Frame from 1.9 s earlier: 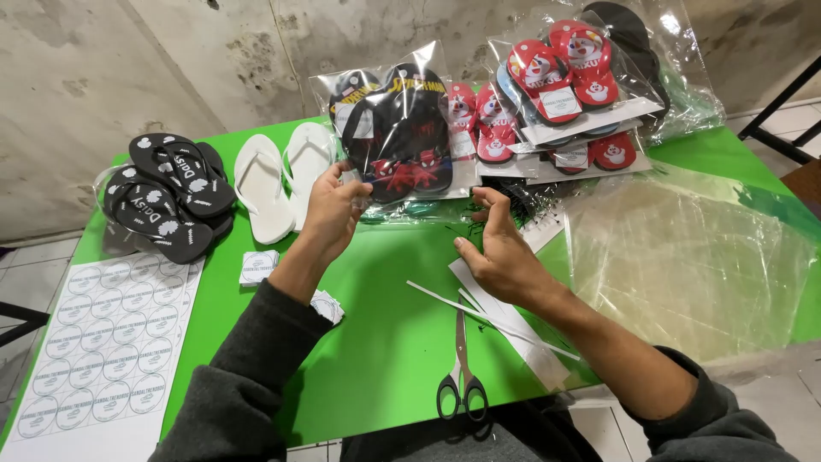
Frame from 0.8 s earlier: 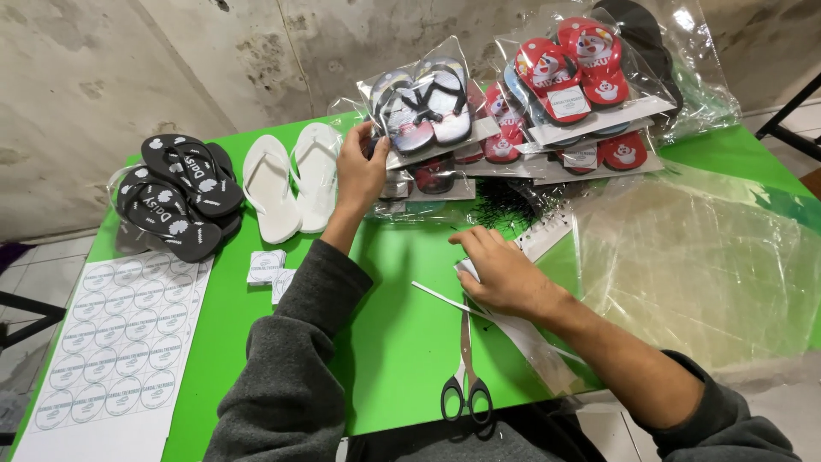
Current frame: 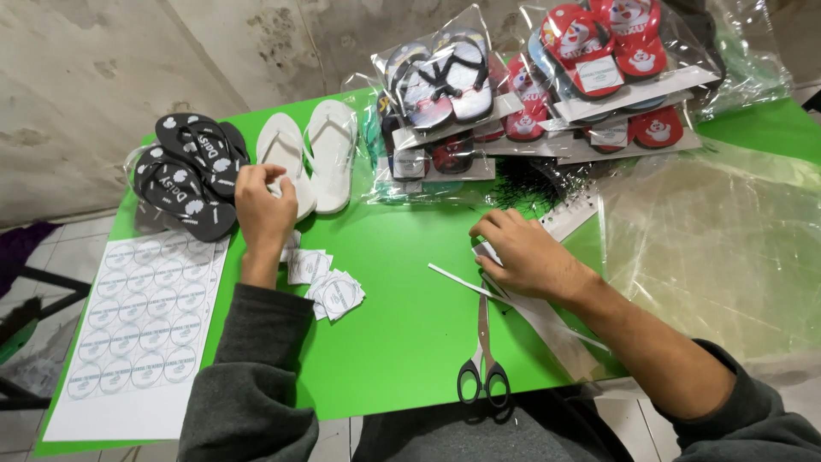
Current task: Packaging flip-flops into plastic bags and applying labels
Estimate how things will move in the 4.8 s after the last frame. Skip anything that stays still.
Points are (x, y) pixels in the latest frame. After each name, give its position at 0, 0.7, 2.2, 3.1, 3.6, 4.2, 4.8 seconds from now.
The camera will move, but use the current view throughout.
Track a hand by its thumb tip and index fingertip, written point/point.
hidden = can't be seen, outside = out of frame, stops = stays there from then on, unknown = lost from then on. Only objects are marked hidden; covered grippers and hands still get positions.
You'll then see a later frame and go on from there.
black Daisy flip-flop: (205, 154) (206, 152) (308, 110) (483, 265) (471, 263) (492, 272) (480, 273)
black Daisy flip-flop: (182, 196) (174, 186) (272, 164) (432, 292) (422, 289) (424, 283) (419, 289)
left hand: (285, 182)/(281, 176) (242, 182)/(218, 167) (349, 188)/(305, 133) (484, 345)/(477, 281) (469, 320)/(461, 277) (461, 305)/(452, 269) (450, 285)/(438, 237)
right hand: (479, 259)/(476, 239) (479, 261)/(478, 240) (488, 248)/(482, 231) (523, 209)/(512, 188) (494, 235)/(478, 217) (512, 241)/(505, 221) (492, 231)/(479, 217)

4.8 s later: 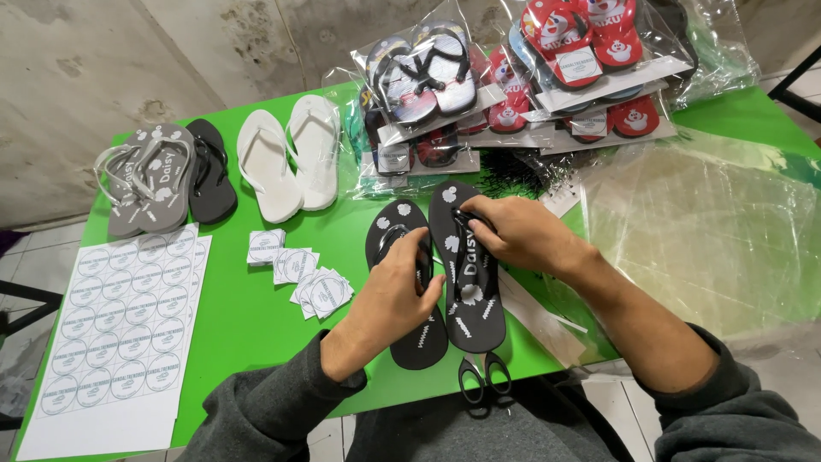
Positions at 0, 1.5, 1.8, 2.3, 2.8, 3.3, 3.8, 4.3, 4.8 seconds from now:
thin black tag fastener: hidden hidden hidden (503, 170) (538, 155) (476, 233) (471, 247) (453, 253) (450, 254)
left hand: (437, 277)/(424, 230) (433, 252)/(415, 244) (432, 252)/(414, 244) (431, 252)/(415, 228) (431, 252)/(416, 230) (416, 247)/(398, 261) (427, 262)/(421, 265) (440, 264)/(432, 261) (436, 265)/(429, 267)
right hand: (477, 222)/(464, 209) (510, 208)/(505, 193) (511, 204)/(509, 204) (506, 169)/(503, 168) (554, 139)/(554, 142) (490, 235)/(483, 236) (479, 255)/(477, 259) (459, 261)/(452, 265) (458, 261)/(450, 264)

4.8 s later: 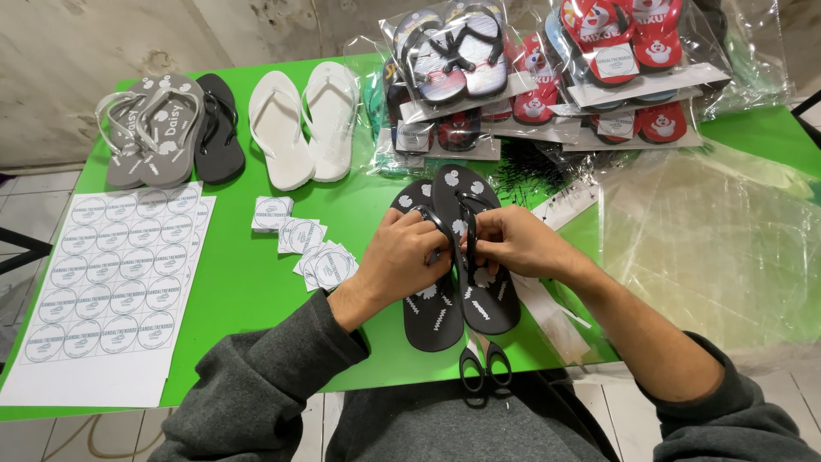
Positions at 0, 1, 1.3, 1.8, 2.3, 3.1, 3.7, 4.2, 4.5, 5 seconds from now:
left hand: (447, 250)/(440, 252) (457, 241)/(455, 240) stops
right hand: (472, 249)/(463, 252) (474, 220)/(477, 212) (460, 237)/(457, 229) (457, 232)/(457, 226) (455, 237)/(458, 231) (457, 236)/(463, 236) (455, 237)/(456, 238) (461, 240)/(459, 236) stops

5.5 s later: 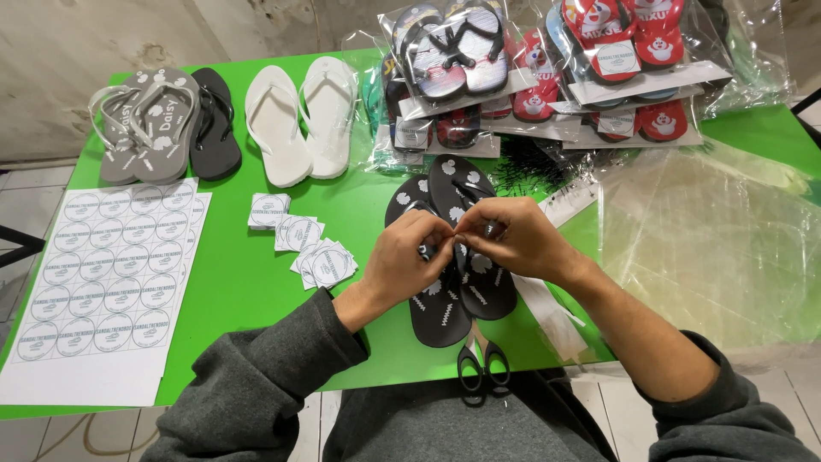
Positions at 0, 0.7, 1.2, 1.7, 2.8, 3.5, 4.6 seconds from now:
clear plastic bag: (709, 249) (709, 249) (713, 256) (703, 252) (499, 302) (469, 278) (482, 192)
left hand: (452, 238)/(449, 236) (453, 243)/(452, 235) (453, 245)/(453, 237) (451, 247)/(451, 240) (427, 234)/(444, 211) (389, 186)/(385, 189) (348, 72)/(342, 70)
right hand: (461, 236)/(458, 231) (562, 197)/(593, 156) (573, 201)/(613, 172) (640, 196)/(636, 151) (479, 170)/(469, 159) (524, 255)/(518, 197) (550, 212)/(554, 208)

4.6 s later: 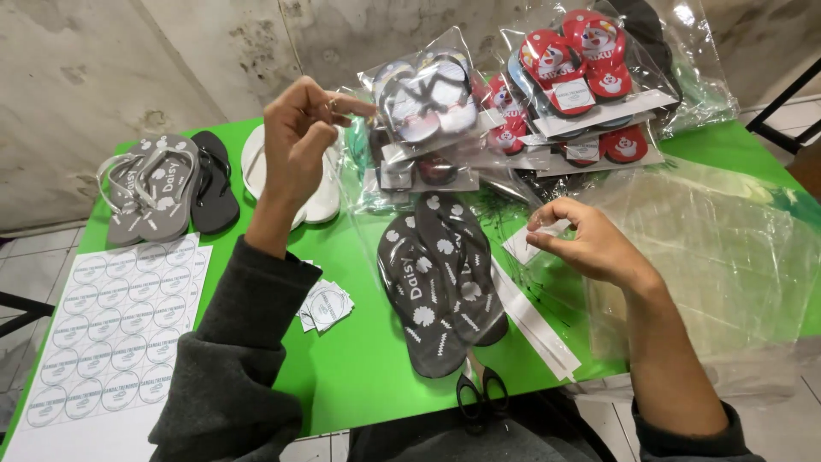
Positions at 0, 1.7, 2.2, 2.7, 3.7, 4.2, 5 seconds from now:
clear plastic bag: (443, 231) (433, 242) (432, 242) (426, 244) (439, 253) (442, 251) (435, 255)
right hand: (528, 236)/(532, 232) (546, 219)/(540, 192) (550, 222)/(531, 178) (547, 239)/(516, 207) (543, 251)/(527, 246) (535, 260)/(534, 256) (534, 269)/(533, 260)

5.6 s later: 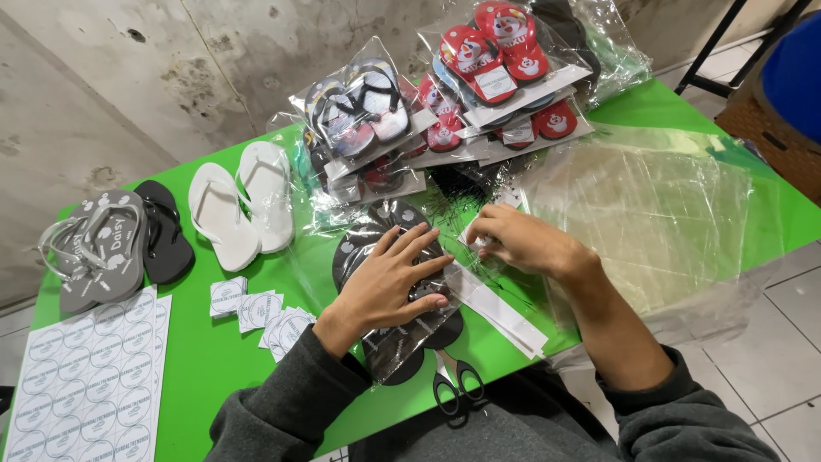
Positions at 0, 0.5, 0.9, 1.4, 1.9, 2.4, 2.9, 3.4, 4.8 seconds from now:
left hand: (452, 304)/(453, 260) (450, 305)/(453, 261) (439, 289)/(444, 259) stops
right hand: (476, 254)/(475, 248) (480, 254)/(485, 248) (498, 258)/(508, 252) (475, 275)/(466, 242) (466, 286)/(462, 266) (461, 273)/(466, 276) (468, 279)/(476, 283) (470, 301)/(477, 279) (492, 296)/(497, 300)

